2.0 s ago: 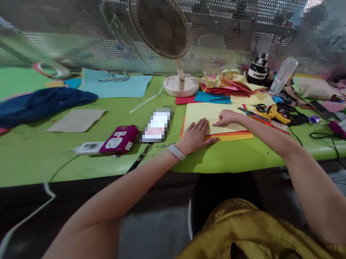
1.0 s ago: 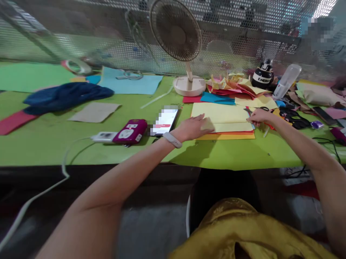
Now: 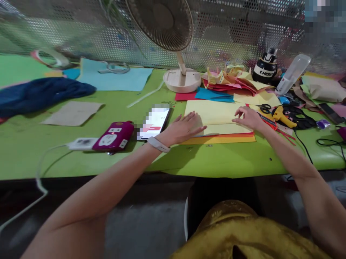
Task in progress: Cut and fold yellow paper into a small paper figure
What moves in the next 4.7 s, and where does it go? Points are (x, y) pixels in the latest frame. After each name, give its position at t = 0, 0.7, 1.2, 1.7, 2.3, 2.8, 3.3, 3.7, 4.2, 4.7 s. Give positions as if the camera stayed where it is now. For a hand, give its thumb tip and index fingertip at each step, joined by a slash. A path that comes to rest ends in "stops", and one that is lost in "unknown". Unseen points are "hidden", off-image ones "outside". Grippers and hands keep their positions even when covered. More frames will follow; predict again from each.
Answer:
folded pale yellow paper: (217, 117) (224, 107) (227, 110) (223, 121) (220, 120) (221, 123) (221, 120) (222, 116) stops
right hand: (232, 120)/(236, 118) (226, 118)/(233, 122) (225, 117)/(237, 121) (231, 119)/(228, 116) (228, 135)/(215, 130) (227, 130)/(217, 132) (226, 130)/(217, 131) (223, 127)/(220, 129) (224, 123)/(224, 124) (224, 122)/(227, 119)

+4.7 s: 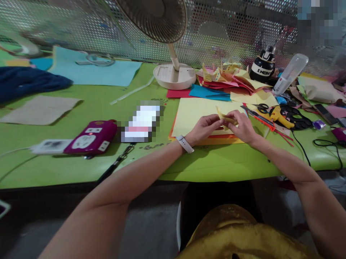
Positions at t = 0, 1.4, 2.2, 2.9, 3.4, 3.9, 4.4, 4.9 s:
left hand: (226, 120)/(227, 122) (218, 111)/(220, 114) (218, 111)/(219, 116) (224, 118)/(223, 118) (227, 124)/(226, 120) (222, 118)/(222, 124) (228, 123)/(223, 132) (222, 121)/(226, 122)
right hand: (221, 121)/(224, 119) (227, 113)/(231, 113) (227, 114)/(232, 114) (225, 116)/(232, 117) (223, 117)/(231, 119) (228, 113)/(232, 115) (226, 116)/(232, 119) (227, 115)/(234, 115)

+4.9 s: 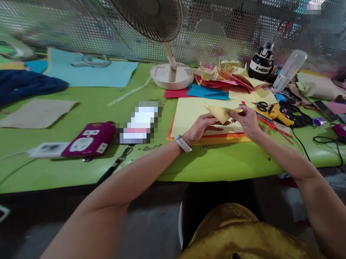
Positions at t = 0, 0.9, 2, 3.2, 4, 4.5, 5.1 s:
left hand: (221, 120)/(225, 121) (224, 116)/(224, 120) (224, 116)/(224, 121) (223, 115)/(219, 124) (223, 114)/(218, 123) (224, 115)/(218, 123) (226, 121)/(224, 123)
right hand: (226, 113)/(232, 114) (225, 113)/(232, 114) (225, 112)/(231, 115) (227, 110)/(231, 117) (227, 111)/(230, 117) (224, 113)/(227, 117) (221, 114)/(228, 121)

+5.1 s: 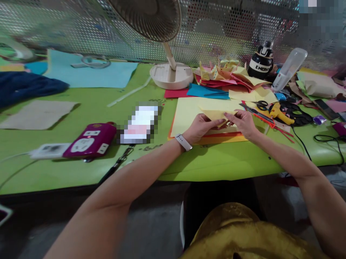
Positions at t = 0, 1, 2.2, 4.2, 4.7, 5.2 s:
folded pale yellow paper: (218, 115) (219, 113) (217, 110) stops
left hand: (226, 120)/(224, 123) (225, 122)/(222, 123) (223, 120)/(219, 123) (217, 111)/(207, 113) (221, 113)/(199, 101) (221, 115)/(196, 98)
right hand: (221, 113)/(228, 121) (223, 112)/(229, 119) (228, 117)/(223, 112) (261, 103)/(260, 102) (261, 109)/(262, 106) (271, 107)/(270, 107)

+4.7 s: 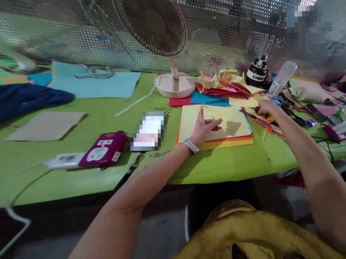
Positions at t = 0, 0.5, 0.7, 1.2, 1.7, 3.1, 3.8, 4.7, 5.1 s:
folded pale yellow paper: (216, 117) (217, 118) (217, 118) (218, 117) (222, 120) (206, 108) (208, 106) (202, 100) (202, 101)
black-handled scissors: (257, 109) (262, 110) (256, 110) (232, 107) (234, 111) (227, 120) (224, 124) stops
left hand: (224, 120)/(202, 108) (223, 122)/(199, 106) (224, 122)/(202, 105) (223, 123)/(204, 104) (229, 126)/(224, 126) (210, 106)/(204, 113) (212, 107)/(206, 112) (204, 103)/(201, 108) (203, 102)/(201, 107)
right hand: (258, 114)/(259, 111) (268, 112)/(266, 112) (261, 115)/(258, 113) (229, 114)/(233, 114) (229, 119)/(232, 115) (224, 124)/(230, 126) (221, 129)/(228, 129) stops

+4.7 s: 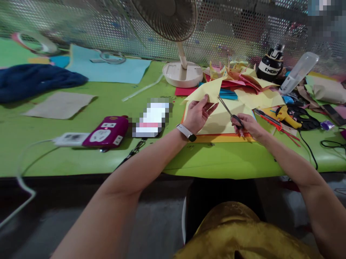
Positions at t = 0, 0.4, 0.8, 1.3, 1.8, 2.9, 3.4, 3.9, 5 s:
folded pale yellow paper: (209, 91) (208, 91) (211, 94) (211, 96) (211, 97) (214, 99) (217, 100) stops
left hand: (210, 94)/(206, 99) (209, 93)/(206, 98) (214, 97)/(209, 103) (216, 98)/(211, 105) (218, 99)/(212, 105) (221, 101)/(215, 108) (222, 102)/(217, 110) (223, 103)/(218, 110) (224, 104)/(219, 111)

